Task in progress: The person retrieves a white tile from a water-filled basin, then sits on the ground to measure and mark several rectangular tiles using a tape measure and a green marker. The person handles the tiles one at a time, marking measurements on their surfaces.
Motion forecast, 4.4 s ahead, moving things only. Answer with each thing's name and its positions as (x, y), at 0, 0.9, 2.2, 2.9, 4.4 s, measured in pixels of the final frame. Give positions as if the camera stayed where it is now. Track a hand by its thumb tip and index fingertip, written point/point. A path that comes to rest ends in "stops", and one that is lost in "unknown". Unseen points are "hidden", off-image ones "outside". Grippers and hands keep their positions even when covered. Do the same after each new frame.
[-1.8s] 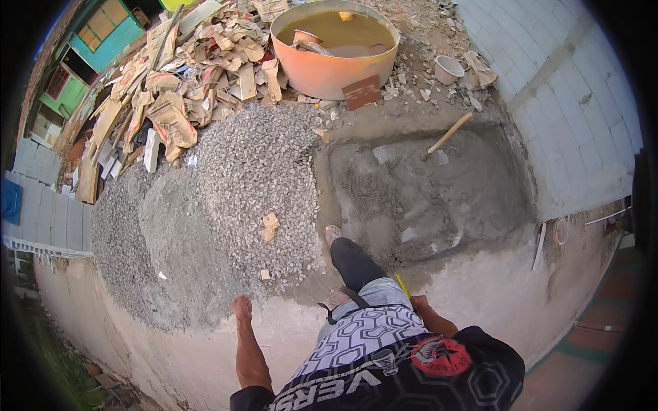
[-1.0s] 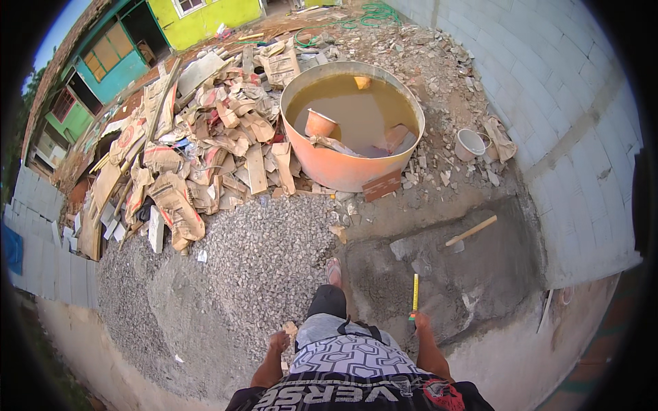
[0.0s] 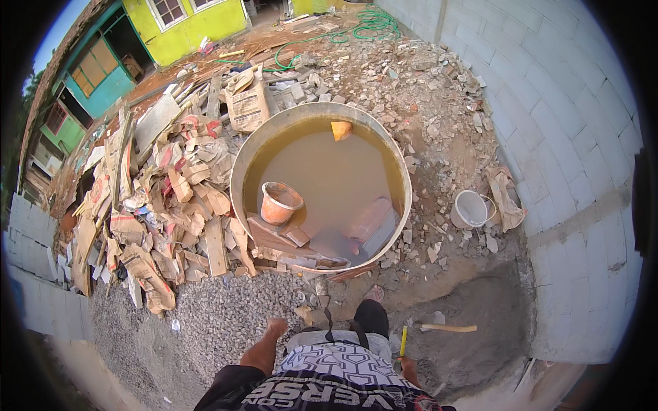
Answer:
green tape measure with yellow blade: (401, 359) hidden (464, 389) (460, 404) (463, 388)
left hand: (283, 329)/(280, 331) (330, 292)/(332, 291) (296, 243)/(283, 245) (288, 238)/(282, 243) (302, 225)/(298, 236)
right hand: (402, 355)/(398, 355) (434, 360)/(434, 362) (458, 384)/(458, 388) (457, 399)/(454, 404) (458, 383)/(456, 385)

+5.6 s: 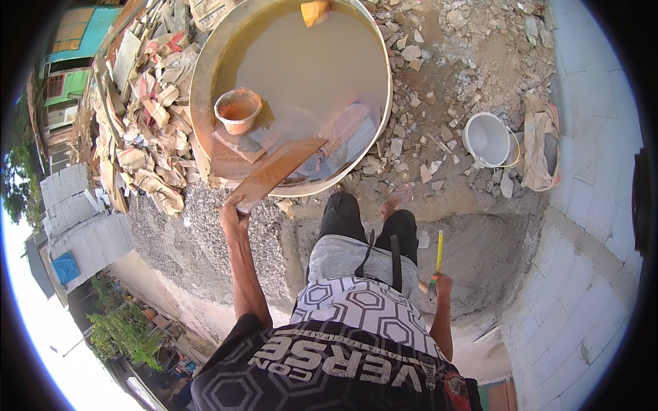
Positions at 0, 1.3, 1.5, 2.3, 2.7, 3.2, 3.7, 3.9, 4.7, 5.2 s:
green tape measure with yellow blade: (434, 284) (531, 170) (557, 110) outside outside hidden hidden outside hidden hidden
white tile with brown smears: (276, 172) (301, 15) outside outside outside outside hidden hidden hidden hidden
left hand: (239, 194)/(238, 189) (264, 35)/(261, 30) (278, 15)/(284, 1) outside outside outside unknown
right hand: (436, 272)/(433, 275) (529, 162)/(525, 171) (550, 100)/(549, 106) outside outside unknown

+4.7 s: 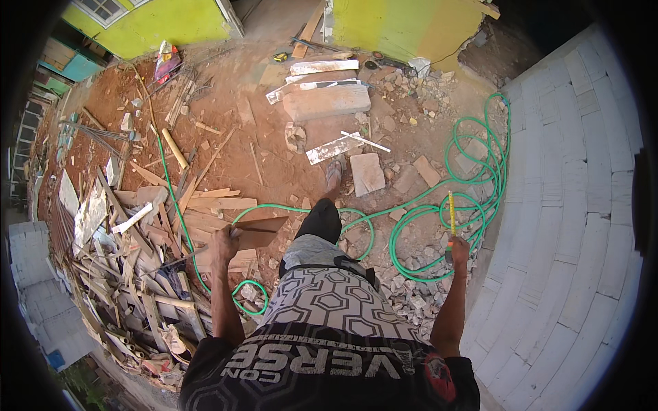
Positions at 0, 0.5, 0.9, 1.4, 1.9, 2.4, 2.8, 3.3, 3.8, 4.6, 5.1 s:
green tape measure with yellow blade: (451, 250) (431, 218) (476, 131) (437, 43) (424, 57) (389, 88) (375, 108) (368, 109) (352, 98) (364, 83) (367, 84)
white tile with brown smears: (259, 229) (299, 90) (330, 52) (342, 57) (348, 70) (358, 93) (362, 113) (361, 119) (350, 105) (337, 99) (331, 87)
white marble-veined tile: (257, 239) hidden hidden hidden (341, 102) (353, 123) (356, 140) (354, 144) (346, 125) (329, 122) (327, 112)
left hand: (236, 235)/(234, 230) (284, 93)/(283, 91) (320, 58)/(320, 55) (344, 75)/(342, 68) (357, 91)/(354, 84) (382, 127)/(381, 124) (390, 152)/(388, 147) (388, 164)/(384, 156) (386, 139)/(377, 128) (369, 126)/(361, 117) (365, 103)/(347, 101)
right hand: (452, 238)/(449, 241) (426, 221)/(425, 223) (467, 128)/(470, 131) (427, 40)/(433, 44) (414, 57)/(419, 60) (380, 86)/(382, 91) (366, 104)/(367, 109) (359, 105)/(361, 111) (342, 97)/(347, 101) (355, 82)/(360, 87) (359, 82)/(363, 87)

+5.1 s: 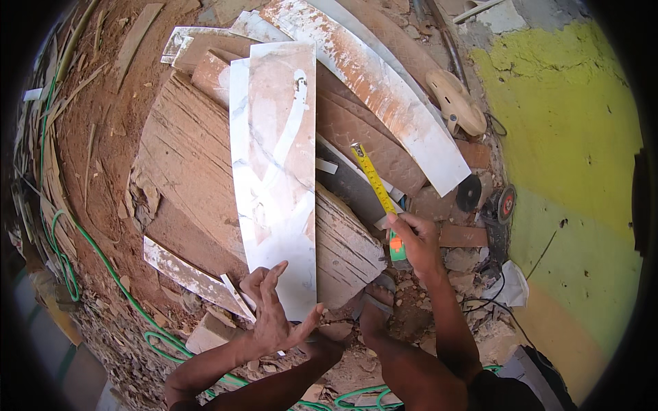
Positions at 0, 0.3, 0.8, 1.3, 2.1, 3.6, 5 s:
green tape measure with yellow blade: (398, 247) (397, 204) (360, 203) (368, 294) (353, 283) (404, 239) (383, 245)
white tile with brown smears: (283, 175) (283, 175) (286, 197) (281, 226) (281, 226) (260, 215) (183, 260)
left hand: (316, 308)/(280, 264) (294, 222)/(253, 181) (284, 245)/(249, 215) (246, 274)/(239, 259) (269, 277)/(263, 271) (275, 291)/(229, 248) (232, 287)/(196, 290)
right hand: (392, 218)/(386, 231) (392, 168)/(386, 181) (351, 163)/(339, 177) (345, 279)/(357, 278) (340, 280)/(352, 277) (400, 227)/(415, 206) (372, 220)/(373, 207)

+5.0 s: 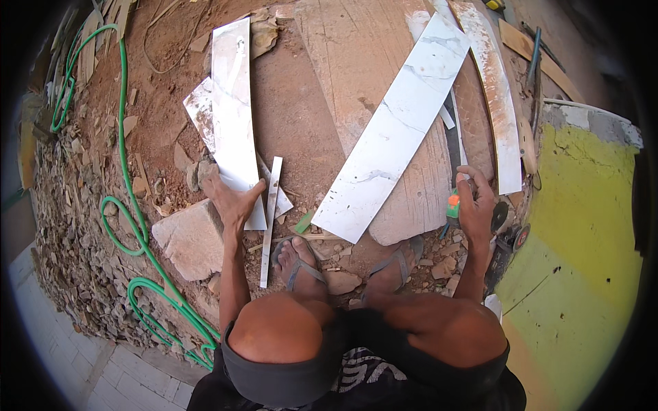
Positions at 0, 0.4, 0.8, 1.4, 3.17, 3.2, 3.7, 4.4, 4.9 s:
green tape measure with yellow blade: (454, 203) (426, 223) (388, 228) (435, 262) (471, 152) (470, 151) (440, 141) (468, 181) (451, 198)
white marble-veined tile: (395, 128) (395, 128) (395, 128) (395, 128) (389, 115) (387, 110) (398, 95) (410, 109) (410, 109)
left hand: (263, 182)/(215, 166) (330, 182)/(328, 159) (381, 228)/(377, 218) (335, 179)/(323, 177) (326, 184)/(328, 193) (327, 185)/(329, 194) (379, 173)/(377, 175) (377, 188)/(370, 189) (447, 155)/(442, 130)
right hand: (461, 177)/(460, 171) (406, 228)/(427, 182) (370, 247)/(383, 196) (428, 244)/(427, 247) (483, 125)/(468, 127) (482, 121)/(466, 124) (446, 108)/(434, 113) (475, 151)/(466, 158) (460, 159)/(439, 164)

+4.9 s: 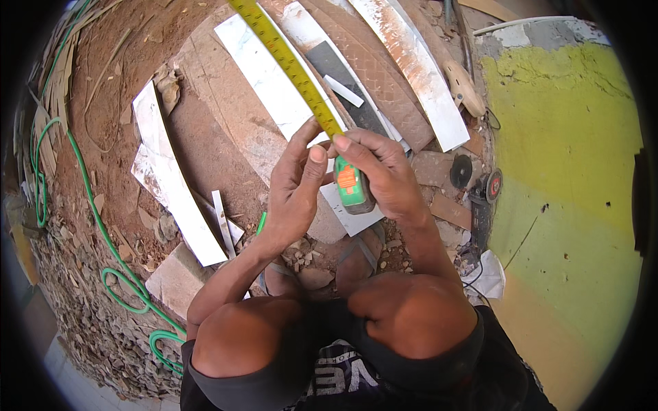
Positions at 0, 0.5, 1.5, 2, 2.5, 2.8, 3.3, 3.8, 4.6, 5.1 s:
green tape measure with yellow blade: (352, 185) (412, 178) (356, 60) (333, 28) (322, 26) (328, 14) (297, 18) (278, 9) (272, 3) (276, 1)
left hand: (318, 148)/(322, 120) (176, 169)/(179, 157) (208, 54)/(201, 50) (221, 31)/(214, 32) (223, 30)/(226, 23) (237, 17)/(237, 11) (212, 20)/(211, 17) (202, 17)/(199, 17) (203, 12)/(198, 10) (203, 8)/(200, 8)
right hand: (343, 143)/(329, 155) (396, 153)/(396, 157) (346, 29)/(352, 31) (326, 5)/(330, 10) (319, 4)/(323, 6) (319, 2)/(322, 7) (335, 133)/(344, 113) (429, 239)/(431, 232) (391, 276)/(399, 270) (435, 273)/(432, 269)

